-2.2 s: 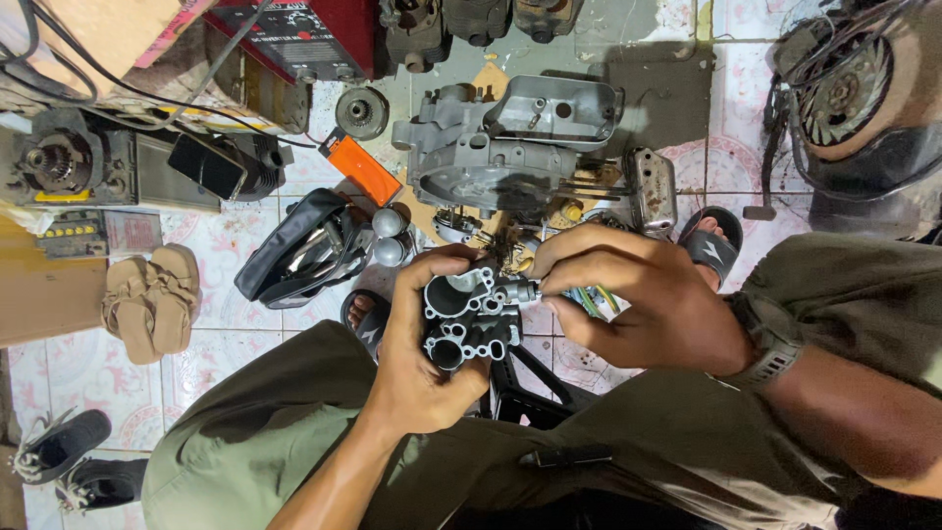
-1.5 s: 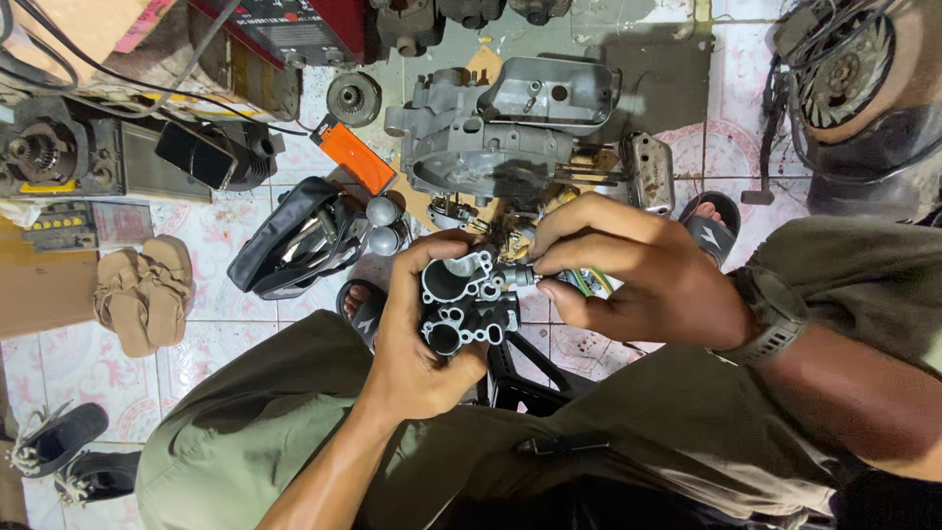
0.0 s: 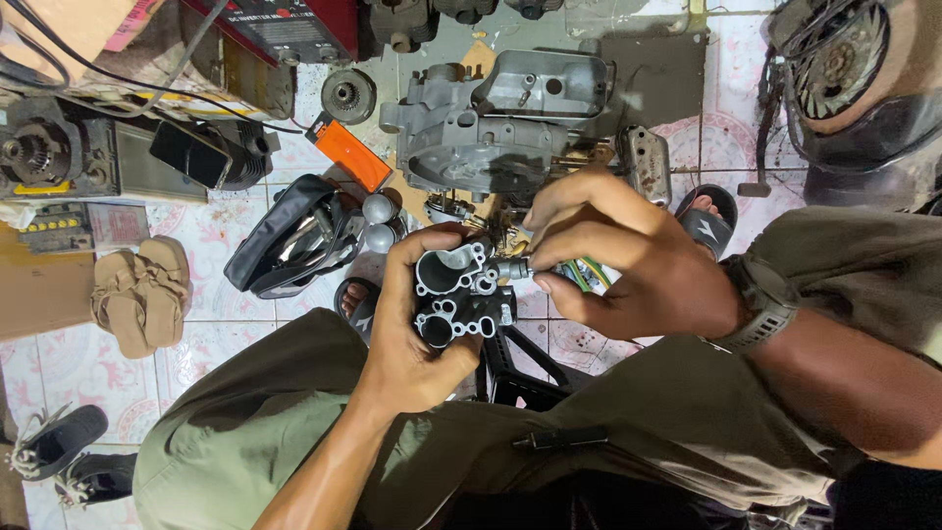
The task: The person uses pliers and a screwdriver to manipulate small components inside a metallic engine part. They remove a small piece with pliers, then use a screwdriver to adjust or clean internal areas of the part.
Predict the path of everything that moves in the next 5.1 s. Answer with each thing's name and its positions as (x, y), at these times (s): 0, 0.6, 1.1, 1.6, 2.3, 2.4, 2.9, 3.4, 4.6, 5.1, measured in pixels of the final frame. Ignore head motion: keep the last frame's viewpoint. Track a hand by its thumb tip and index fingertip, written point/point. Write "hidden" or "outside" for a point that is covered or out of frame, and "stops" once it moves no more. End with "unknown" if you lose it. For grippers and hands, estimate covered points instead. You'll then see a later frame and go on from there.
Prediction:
grey metal carburetor body: (462, 296) (447, 282) (425, 274) (425, 269) (425, 262) (429, 266) (450, 270) (455, 263) (450, 263) (447, 263)
yellow and black screwdriver: hidden hidden hidden hidden (556, 215) (574, 201) (648, 210) (615, 225) (609, 230) (606, 237)
left hand: (463, 343)/(453, 248) (456, 331)/(439, 242) (438, 317)/(419, 245) (443, 306)/(423, 235) (439, 311)/(421, 230) (441, 314)/(423, 229) (452, 331)/(458, 226) (460, 319)/(461, 221) (454, 324)/(459, 218) (449, 322)/(449, 217)
right hand: (545, 288)/(535, 266) (553, 253)/(545, 213) (528, 283)/(513, 258) (522, 271)/(518, 256) (569, 233)/(548, 206) (586, 212)/(557, 207) (648, 252)/(650, 185) (630, 252)/(617, 216) (620, 257)/(609, 212) (608, 278)/(601, 230)

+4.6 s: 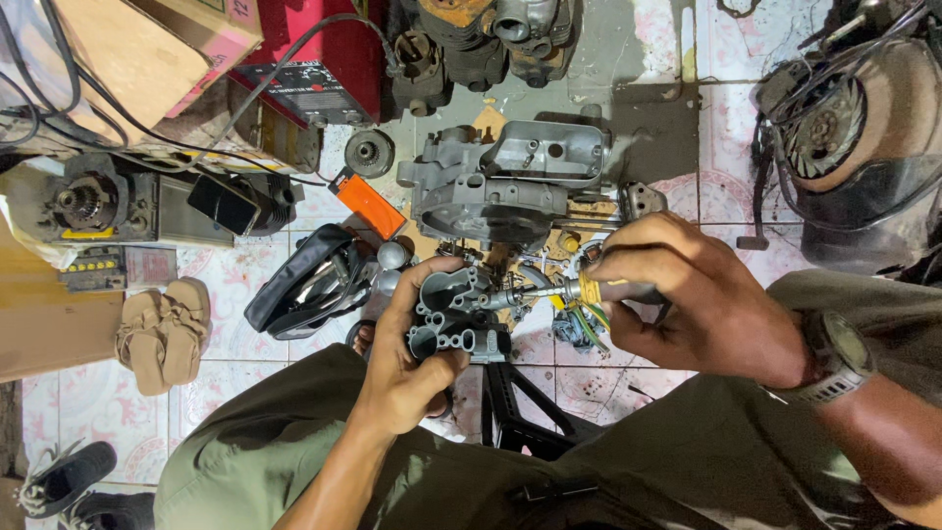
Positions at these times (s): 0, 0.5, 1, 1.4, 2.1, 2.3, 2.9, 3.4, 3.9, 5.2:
grey metal carburetor body: (455, 315) (452, 315) (453, 319) (451, 317) (456, 325) (456, 327) (455, 338) stops
yellow and black screwdriver: (596, 289) (593, 296) (597, 300) (598, 292) (601, 299) stops
left hand: (457, 371)/(464, 275) (452, 369)/(455, 275) (458, 372)/(461, 276) (453, 371)/(457, 276) (459, 377)/(459, 279) (456, 380)/(457, 284) (459, 384)/(456, 300) (462, 385)/(458, 304) (461, 387)/(460, 305) (459, 388)/(455, 299)
right hand: (608, 313)/(594, 274) (596, 332)/(588, 289) (598, 331)/(595, 289) (596, 331)/(578, 276) (587, 337)/(582, 287) (582, 349)/(582, 288) (590, 339)/(582, 290) (590, 357)/(590, 287) (596, 341)/(591, 298) (583, 363)/(579, 290)

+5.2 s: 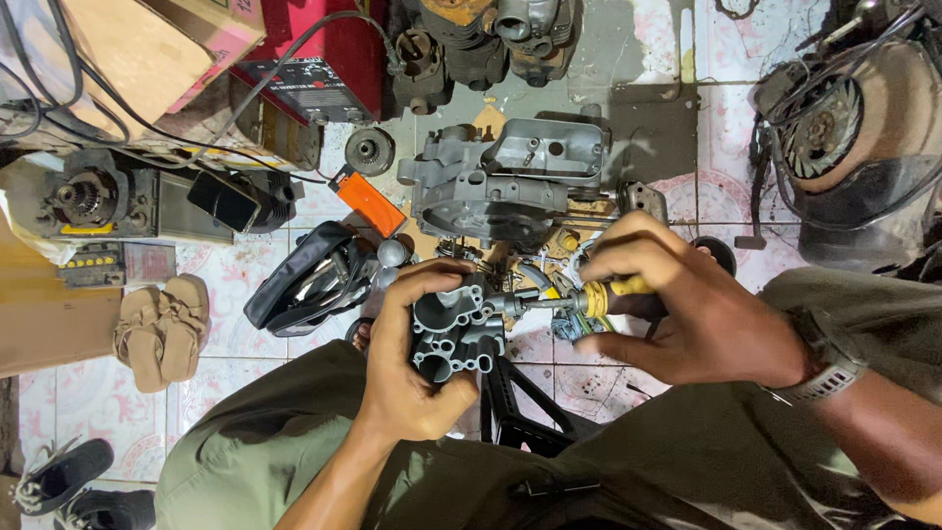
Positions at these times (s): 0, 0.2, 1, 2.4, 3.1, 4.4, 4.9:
right hand: (583, 355)/(580, 283) (587, 338)/(579, 281) (590, 326)/(583, 283) (591, 334)/(585, 293) (588, 336)/(586, 293) (584, 341)/(583, 290) (589, 326)/(582, 289)

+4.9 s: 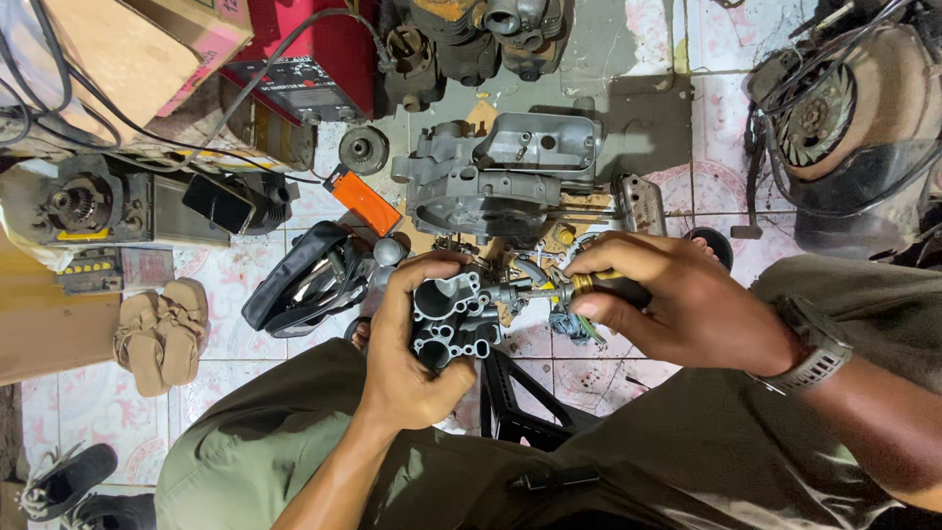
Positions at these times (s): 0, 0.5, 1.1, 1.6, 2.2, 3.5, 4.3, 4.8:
yellow and black screwdriver: (586, 289) (585, 287) (586, 293) (584, 289) (581, 289) (578, 293) (586, 302) (620, 268)
right hand: (578, 316)/(571, 280) (583, 310)/(573, 280) (573, 338)/(558, 275) (585, 308)/(572, 285) (576, 320)/(567, 284) (575, 308)/(566, 300) (574, 341)/(574, 291) (611, 311)/(624, 245)

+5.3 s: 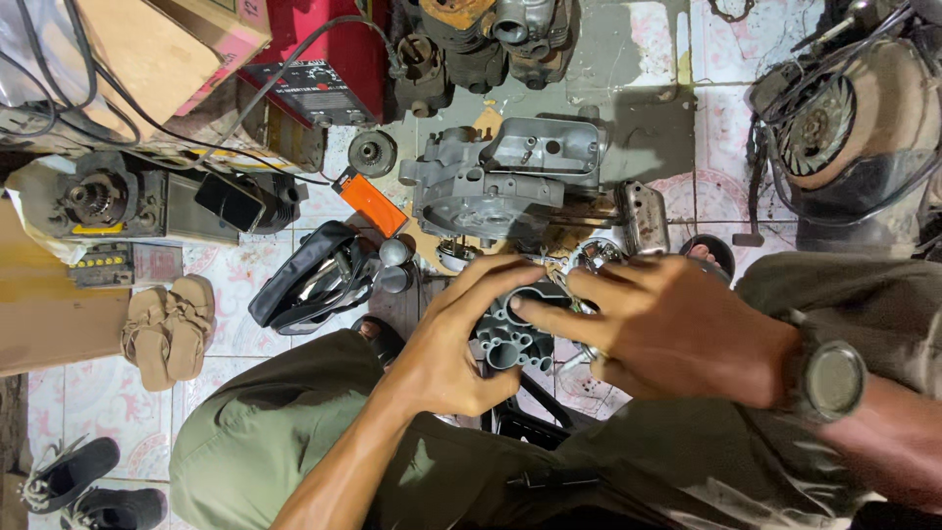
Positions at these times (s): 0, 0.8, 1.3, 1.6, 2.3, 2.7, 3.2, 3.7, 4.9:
grey metal carburetor body: (515, 327) (523, 338) (517, 320) (525, 313) (487, 278) (478, 289) (481, 286) (489, 296) (512, 310)
yellow and black screwdriver: (592, 350) (579, 368) (614, 343) (609, 321) (606, 270) hidden hidden hidden hidden
yellow utility knife: (551, 287) (551, 287) (551, 287) (551, 287) (551, 287) hidden hidden hidden (578, 316)
left hand: (507, 374)/(542, 278) (513, 385)/(557, 288) (504, 367)/(547, 270) (510, 361)/(549, 265) (490, 322)/(481, 235) (483, 329)/(473, 249) (482, 330)/(474, 252) (483, 342)/(491, 260) (521, 354)/(517, 258)
right hand: (615, 306)/(517, 311) (600, 359)/(552, 318) (607, 339)/(591, 323) (621, 352)/(591, 312) (608, 285)/(601, 271) (557, 318)/(555, 303) (535, 324)/(544, 326) (533, 298)/(545, 275) (553, 336)/(555, 287)

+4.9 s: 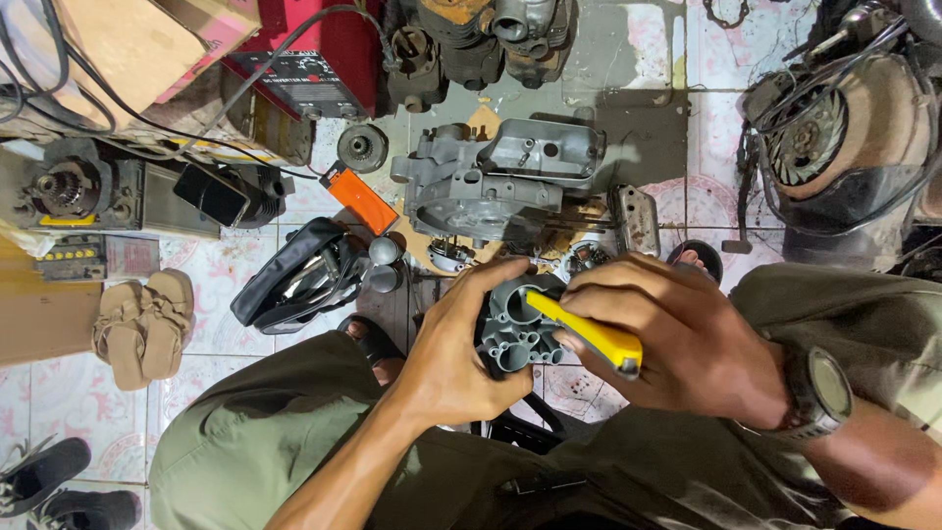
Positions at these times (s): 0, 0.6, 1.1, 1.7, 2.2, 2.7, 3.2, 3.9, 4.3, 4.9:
grey metal carburetor body: (520, 324) (515, 323) (514, 326) (513, 326) (532, 338) (538, 340) (543, 329) (536, 324) (532, 326) (508, 317)
yellow utility knife: (586, 331) (573, 338) (571, 346) (573, 344) (823, 295) (829, 315) (812, 332) (799, 296) (822, 278) (709, 270)
left hand: (528, 370)/(526, 270) (522, 368)/(526, 269) (523, 367)/(531, 266) (527, 370)/(530, 266) (519, 383)/(534, 279) (530, 385)/(545, 274) (540, 377)/(543, 265) (536, 372)/(537, 264) (532, 371)/(527, 265) (526, 364)/(508, 260)
right hand: (566, 356)/(571, 306) (568, 361)/(555, 314) (572, 349)/(549, 318) (584, 348)/(553, 318) (745, 308)/(777, 259) (775, 334)/(807, 284) (736, 346)/(769, 299) (731, 318)/(750, 271) (711, 311)/(772, 263) (654, 283)/(624, 242)

